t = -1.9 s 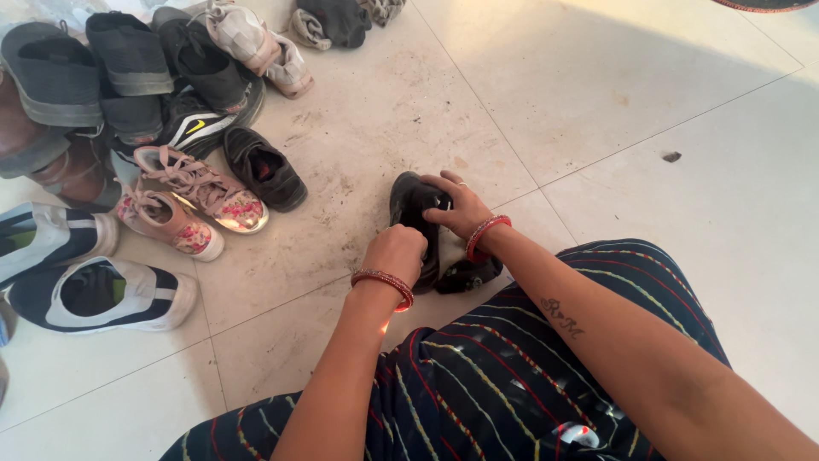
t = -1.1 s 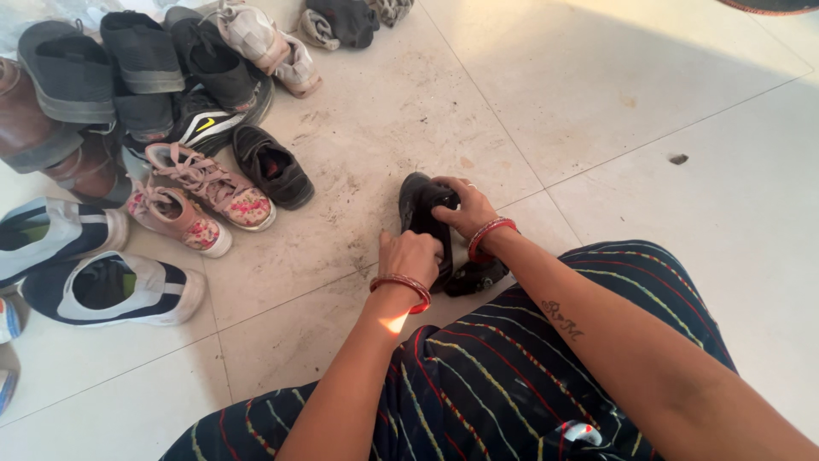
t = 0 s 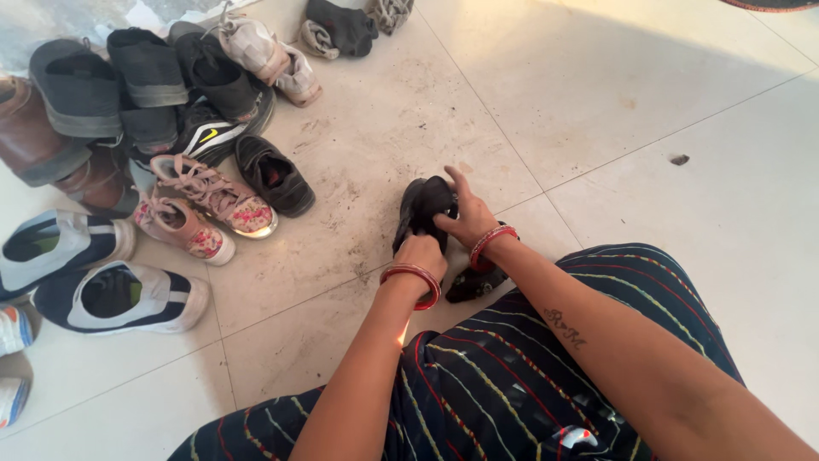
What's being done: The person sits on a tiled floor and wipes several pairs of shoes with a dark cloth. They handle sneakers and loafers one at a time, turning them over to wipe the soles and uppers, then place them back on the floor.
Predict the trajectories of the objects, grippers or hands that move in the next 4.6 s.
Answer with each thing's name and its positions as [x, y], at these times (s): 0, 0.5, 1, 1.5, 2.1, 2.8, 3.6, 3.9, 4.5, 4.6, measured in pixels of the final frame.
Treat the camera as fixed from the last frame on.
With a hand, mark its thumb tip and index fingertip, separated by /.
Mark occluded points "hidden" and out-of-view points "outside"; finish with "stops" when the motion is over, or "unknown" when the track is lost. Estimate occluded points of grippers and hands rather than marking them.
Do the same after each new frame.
small black shoe with velcro straps: [422, 218] [425, 213] [422, 211] [428, 231] [425, 242] [422, 245] [424, 247] [421, 248] stops
left hand: [434, 252]/[430, 247] [442, 235]/[428, 216] [440, 240]/[437, 228] [413, 233]/[426, 228] [411, 189]/[408, 183] [414, 222]/[397, 196] [394, 226]/[410, 215] [395, 227]/[408, 225] [406, 240]/[394, 242] [401, 250]/[390, 253]
right hand: [438, 220]/[448, 167] [440, 222]/[443, 164] [437, 218]/[435, 170] [435, 214]/[441, 177] [430, 215]/[440, 175] [419, 220]/[417, 196] [436, 215]/[415, 208] [429, 238]/[424, 194] [421, 227]/[414, 173] [422, 228]/[409, 174]

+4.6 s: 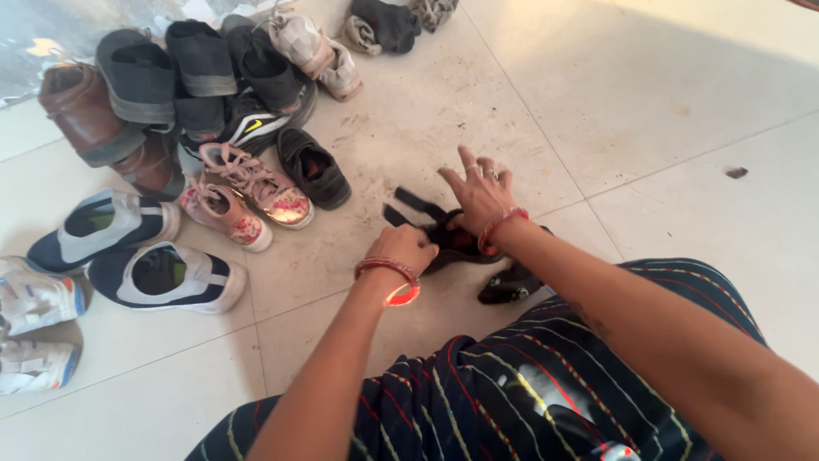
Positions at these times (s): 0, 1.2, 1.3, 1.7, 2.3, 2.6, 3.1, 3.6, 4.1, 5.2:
small black shoe with velcro straps: [449, 242] [420, 225] [424, 223] [424, 220] [426, 210] [428, 211] [429, 208] [430, 210] [423, 209] [416, 218]
left hand: [434, 249]/[423, 251] [408, 227]/[422, 226] [417, 233]/[422, 226] [418, 225]/[415, 215] [431, 221]/[429, 222] [429, 226]/[428, 227] [432, 225]/[428, 221] [431, 230]/[433, 213] [404, 227]/[411, 196] [414, 229]/[415, 242]
right hand: [455, 227]/[446, 172] [451, 229]/[437, 212] [459, 226]/[448, 205] [432, 233]/[437, 203] [442, 237]/[455, 196] [444, 235]/[454, 198] [443, 234]/[452, 200] [444, 235]/[453, 200] [454, 210]/[436, 191] [426, 237]/[433, 219]

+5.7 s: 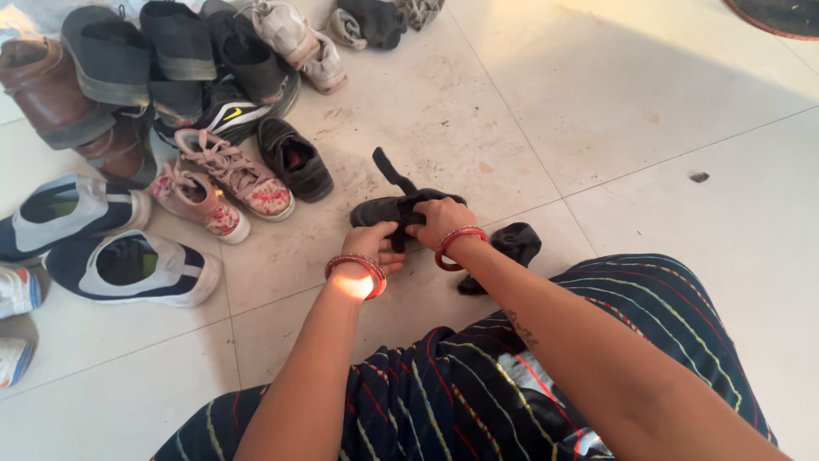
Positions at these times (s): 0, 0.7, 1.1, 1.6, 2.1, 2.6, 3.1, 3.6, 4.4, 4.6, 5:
small black shoe with velcro straps: [401, 213] [402, 217] [395, 222] [392, 221] [389, 222] [398, 230] stops
left hand: [393, 225]/[391, 233] [386, 218]/[381, 219] [376, 223]/[378, 220] [381, 243]/[377, 237] [387, 263]/[382, 257] [380, 218]/[375, 214] [388, 215]/[378, 205] [383, 215]/[373, 201] [382, 221]/[390, 213] [390, 221]/[391, 213] [374, 201]/[371, 194]
right hand: [408, 229]/[416, 211] [410, 236]/[410, 216] [399, 249]/[415, 231] [378, 211]/[403, 212] [389, 195]/[398, 215] [394, 216]/[412, 223] [401, 217]/[410, 225] [403, 217]/[411, 224] [403, 220]/[408, 222] [405, 222]/[407, 223] [421, 198]/[430, 210]

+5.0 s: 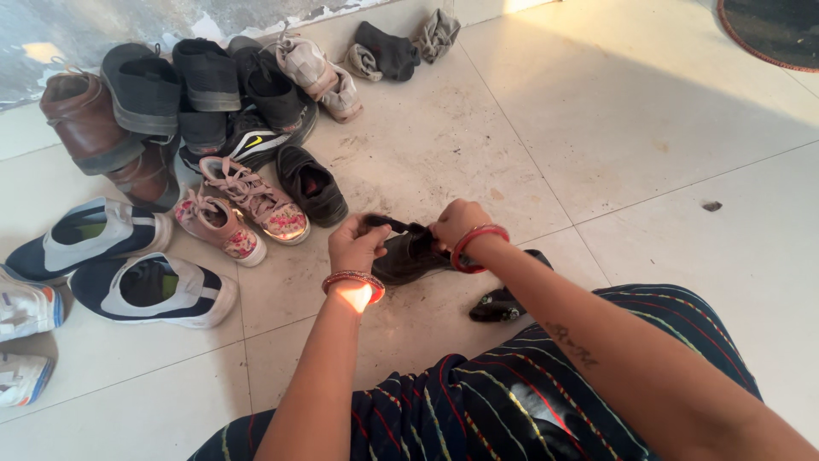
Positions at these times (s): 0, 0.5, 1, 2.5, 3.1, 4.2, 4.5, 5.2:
small black shoe with velcro straps: [413, 255] [426, 254] [425, 234] [401, 254] [405, 254] [403, 255] [403, 252] [407, 235]
left hand: [387, 226]/[384, 219] [419, 249]/[431, 244] [420, 253]/[420, 244] [402, 234]/[397, 233] [407, 234]/[398, 231] [409, 228]/[408, 227] [403, 233]/[407, 227] [395, 255]/[379, 222]
right hand: [431, 223]/[440, 234] [415, 227]/[415, 231] [442, 238]/[435, 237] [416, 240]/[419, 227] [417, 241]/[418, 229] [418, 239]/[415, 229] [423, 238]/[422, 233] [419, 243]/[424, 249]

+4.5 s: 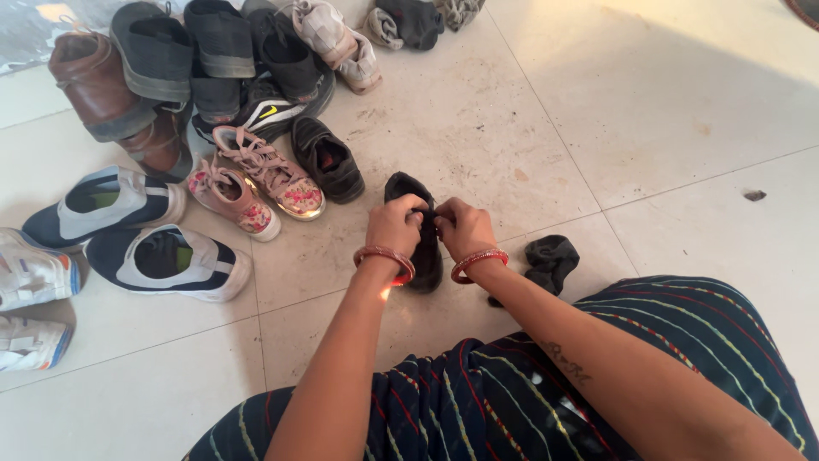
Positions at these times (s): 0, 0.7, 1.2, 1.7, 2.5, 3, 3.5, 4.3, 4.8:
small black shoe with velcro straps: [420, 234] [424, 217] [419, 214] [418, 214] [425, 221] [428, 219] [418, 217] [414, 226] [424, 231]
left hand: [420, 215]/[425, 208] [410, 238]/[395, 202] [414, 260]/[396, 243] [403, 253]/[393, 233] [404, 254]/[396, 233] [423, 254]/[406, 210] [431, 240]/[426, 231] [423, 261]/[421, 249] [425, 237]/[418, 226]
right hand: [440, 221]/[440, 215] [436, 226]/[441, 231] [432, 222]/[438, 227] [436, 221]/[443, 235] [435, 243]/[442, 253] [437, 234]/[440, 250] [440, 215]/[438, 216] [414, 212]/[430, 225] [419, 219]/[433, 229]

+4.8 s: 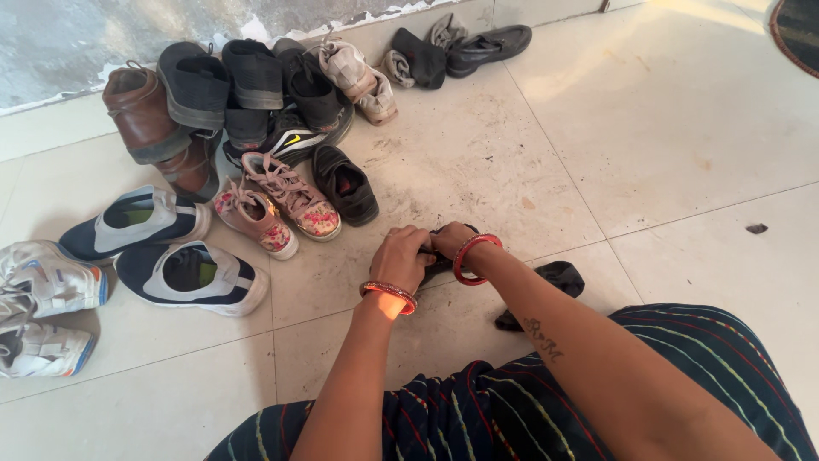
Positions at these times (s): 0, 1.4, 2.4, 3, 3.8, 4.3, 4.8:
left hand: [433, 258]/[427, 247] [424, 237]/[415, 233] [418, 238]/[421, 232] [403, 229]/[402, 225] [416, 236]/[414, 231] [430, 265]/[430, 239] [411, 246]/[410, 224]
right hand: [427, 241]/[440, 251] [437, 214]/[437, 252] [437, 215]/[436, 245] [432, 213]/[434, 239] [427, 231]/[424, 249] [428, 226]/[424, 248] [422, 236]/[440, 248]

